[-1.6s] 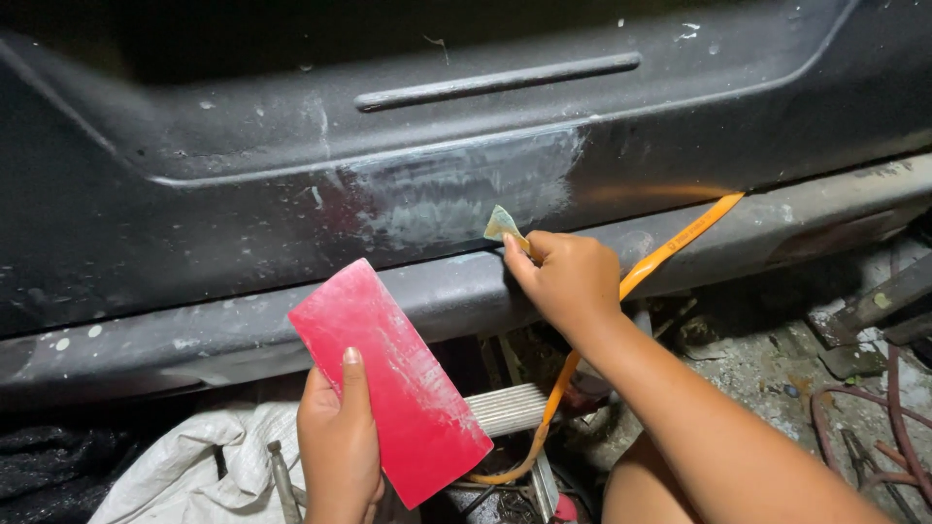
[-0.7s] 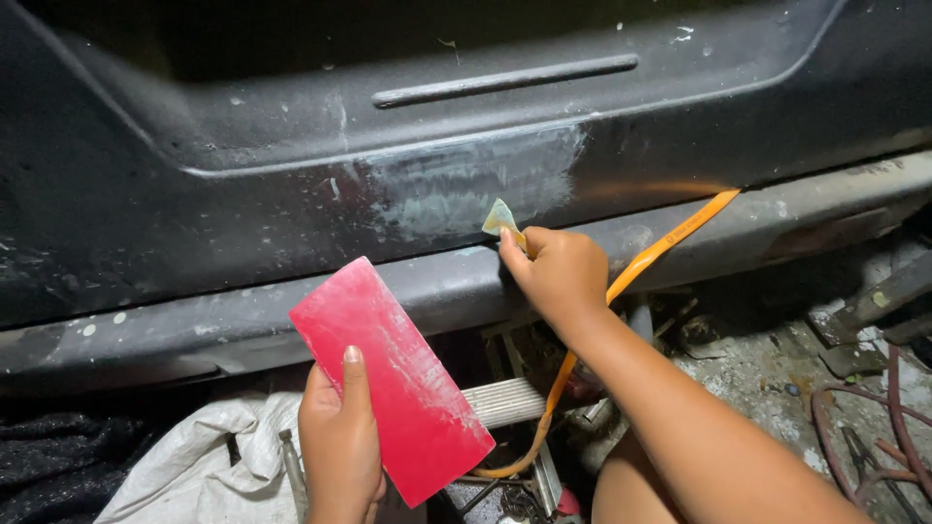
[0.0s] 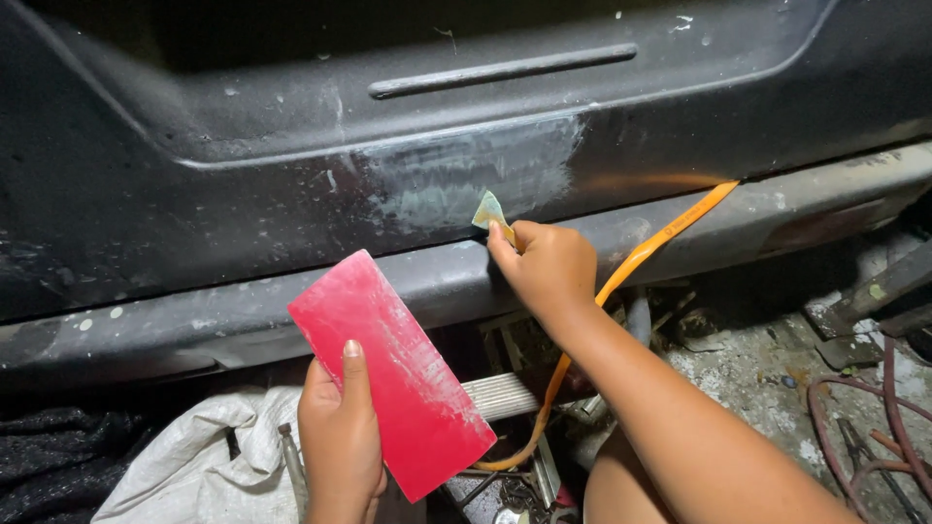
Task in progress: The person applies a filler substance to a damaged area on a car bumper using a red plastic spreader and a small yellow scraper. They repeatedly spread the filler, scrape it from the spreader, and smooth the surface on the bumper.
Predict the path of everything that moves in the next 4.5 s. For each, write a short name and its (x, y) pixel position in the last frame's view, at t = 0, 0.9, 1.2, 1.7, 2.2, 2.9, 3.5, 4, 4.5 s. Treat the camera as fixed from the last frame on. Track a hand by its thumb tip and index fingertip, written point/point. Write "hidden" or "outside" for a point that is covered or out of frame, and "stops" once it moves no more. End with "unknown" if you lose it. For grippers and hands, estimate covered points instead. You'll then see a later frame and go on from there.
small yellow scraper: (495, 218) (488, 218) (485, 217) (481, 217) (476, 217) (469, 215) (460, 214) (455, 212) (449, 210)
right hand: (497, 228)/(537, 264) (489, 228)/(530, 264) (488, 228)/(526, 264) (484, 227)/(525, 261) (478, 228)/(522, 260) (471, 226)/(514, 259) (461, 226)/(505, 258) (458, 225)/(502, 257) (452, 223)/(495, 255)

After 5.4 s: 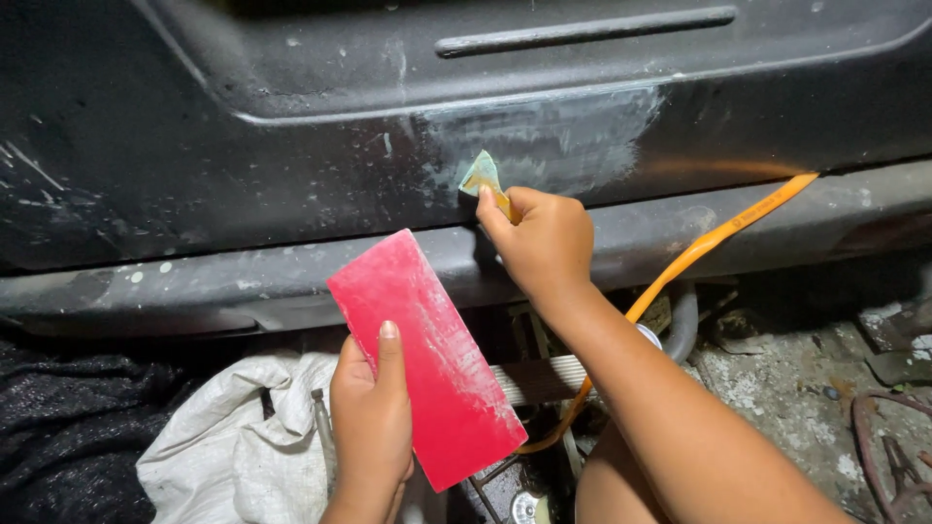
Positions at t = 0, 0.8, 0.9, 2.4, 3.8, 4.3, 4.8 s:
red plastic spreader: (427, 358) (419, 364) (417, 365) (483, 400) (522, 446) (516, 441) (506, 437)
small yellow scraper: (486, 180) (475, 175) (469, 175) (564, 333) (561, 377) (557, 382) (568, 404)
left hand: (387, 325)/(404, 329) (376, 332)/(395, 331) (374, 332)/(393, 331) (463, 366)/(440, 342) (502, 416)/(507, 379) (496, 416)/(481, 364) (493, 420)/(467, 367)
right hand: (489, 194)/(534, 232) (478, 191)/(524, 231) (473, 189)/(518, 229) (590, 357)/(617, 386) (592, 391)/(560, 341) (584, 417)/(548, 359) (597, 436)/(552, 380)

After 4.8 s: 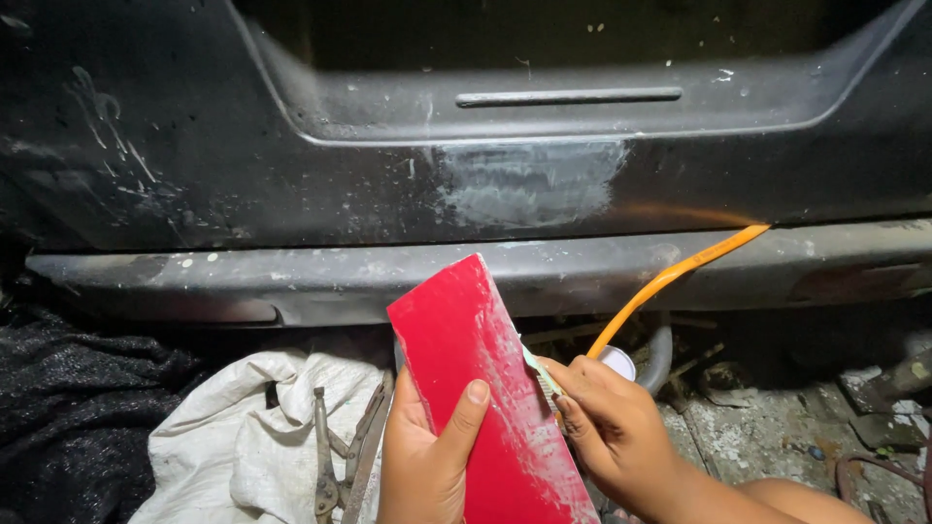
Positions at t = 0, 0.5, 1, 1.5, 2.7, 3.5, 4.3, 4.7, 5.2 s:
red plastic spreader: (491, 400) (487, 403) (497, 406) (482, 398) (489, 396) (503, 402) (498, 411) (488, 412) (500, 421)
small yellow scraper: (543, 377) (553, 383) (570, 386) (573, 348) (565, 358) (561, 377) (556, 372) (579, 331) (593, 319)
left hand: (481, 380)/(463, 346) (483, 389)/(460, 349) (500, 403)/(480, 359) (475, 394)/(476, 345) (483, 383)/(478, 344) (497, 391)/(510, 354) (492, 397)/(509, 359) (486, 405)/(499, 360) (501, 401)/(485, 379)
right hand: (564, 401)/(532, 359) (579, 404)/(551, 357) (595, 404)/(563, 355) (592, 371)/(568, 407) (583, 379)/(574, 428) (585, 388)/(554, 339) (579, 368)/(557, 335) (601, 352)/(564, 347) (612, 344)/(585, 366)

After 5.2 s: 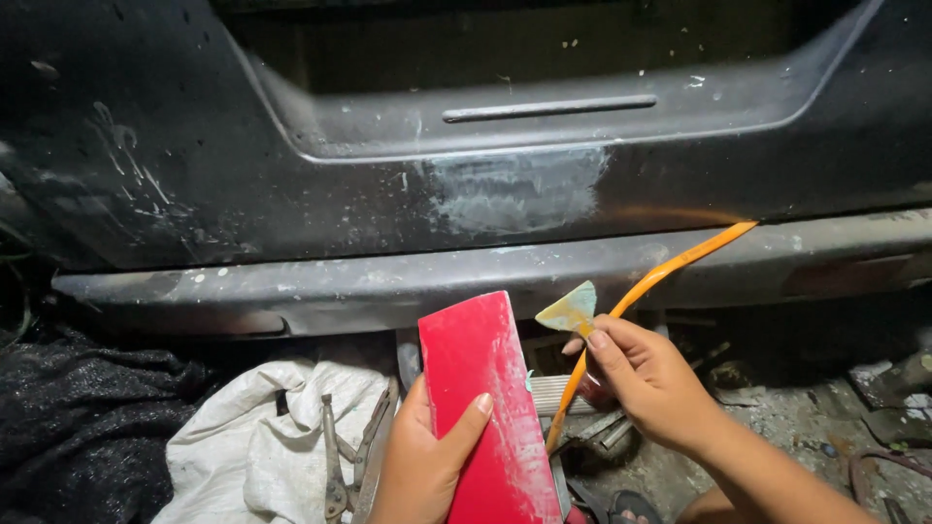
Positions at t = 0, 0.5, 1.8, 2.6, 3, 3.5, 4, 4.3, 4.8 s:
red plastic spreader: (488, 415) (490, 420) (506, 450) (500, 478) (487, 495) (492, 489) (517, 472) (530, 462) (547, 452)
small yellow scraper: (575, 316) (546, 341) (551, 344) (625, 509) (601, 356) (628, 356) (573, 398) (577, 375) (592, 340)
left hand: (486, 395)/(474, 376) (488, 388)/(478, 367) (495, 402)/(501, 393) (490, 425)/(493, 405) (483, 440)/(486, 417) (486, 446)/(474, 427) (520, 450)/(500, 410) (536, 442)/(513, 408) (550, 434)/(526, 395)
right hand: (593, 339)/(569, 361) (564, 354)/(579, 387) (571, 368)/(574, 388) (647, 506)/(629, 472) (620, 393)/(626, 386) (643, 398)/(629, 416) (596, 419)/(578, 450) (589, 403)/(580, 430) (599, 368)/(578, 384)

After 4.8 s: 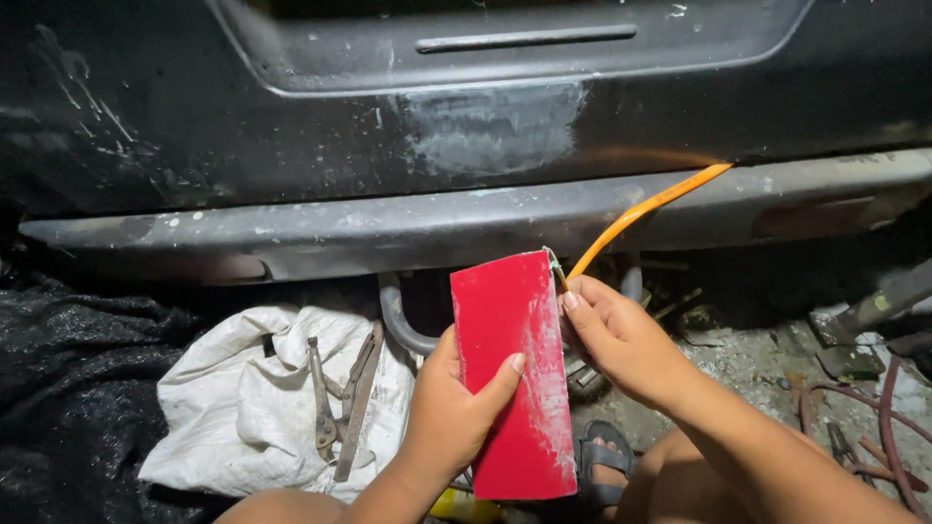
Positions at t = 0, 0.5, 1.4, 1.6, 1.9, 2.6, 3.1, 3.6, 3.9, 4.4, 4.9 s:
red plastic spreader: (514, 376) (508, 362) (510, 349) (503, 344) (482, 349) (458, 409) (442, 418) (439, 416) (443, 423) (440, 423) (354, 396)
small yellow scraper: (559, 274) (550, 245) (539, 231) (546, 237) (562, 230) (560, 249) (536, 302) (538, 281) (546, 271) (551, 263) (593, 255)
left hand: (517, 359)/(496, 326) (513, 343)/(499, 313) (514, 334)/(502, 308) (506, 325)/(496, 297) (480, 315)/(473, 302) (460, 387)/(456, 366) (444, 391)/(444, 371) (440, 392)/(444, 371) (442, 394)/(450, 379) (445, 395)/(460, 402) (350, 347)/(374, 370)
right hand: (565, 299)/(545, 316) (557, 274)/(553, 297) (551, 261)/(531, 277) (552, 265)/(549, 285) (569, 258)/(562, 263) (580, 273)/(566, 286) (555, 320)/(553, 343) (556, 301)/(560, 331) (565, 292)/(563, 315) (563, 295)/(558, 318) (613, 275)/(631, 300)

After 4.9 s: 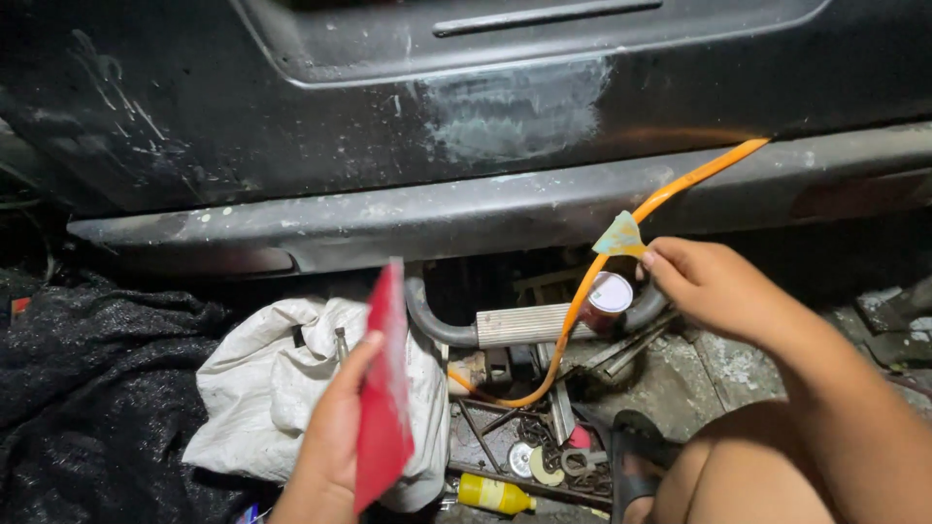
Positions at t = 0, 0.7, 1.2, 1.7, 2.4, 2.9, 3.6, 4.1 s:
red plastic spreader: (384, 386) (337, 361) (333, 345) (369, 340) (427, 287) (486, 306) (434, 267) (430, 258)
small yellow scraper: (625, 240) (641, 245) (648, 254) (604, 331) (551, 242) (524, 280) (553, 155) (541, 147)
left hand: (379, 337)/(403, 360) (304, 324)/(326, 323) (287, 318)/(289, 304) (338, 316)/(331, 301) (408, 284)/(391, 272) (475, 273)/(471, 267) (426, 247)/(416, 253) (423, 237)/(413, 244)
right hand: (646, 260)/(666, 285) (652, 268)/(679, 293) (660, 278)/(677, 303) (621, 346)/(633, 352) (561, 262)/(595, 272) (537, 278)/(554, 308) (570, 170)/(567, 176) (549, 157)/(576, 187)

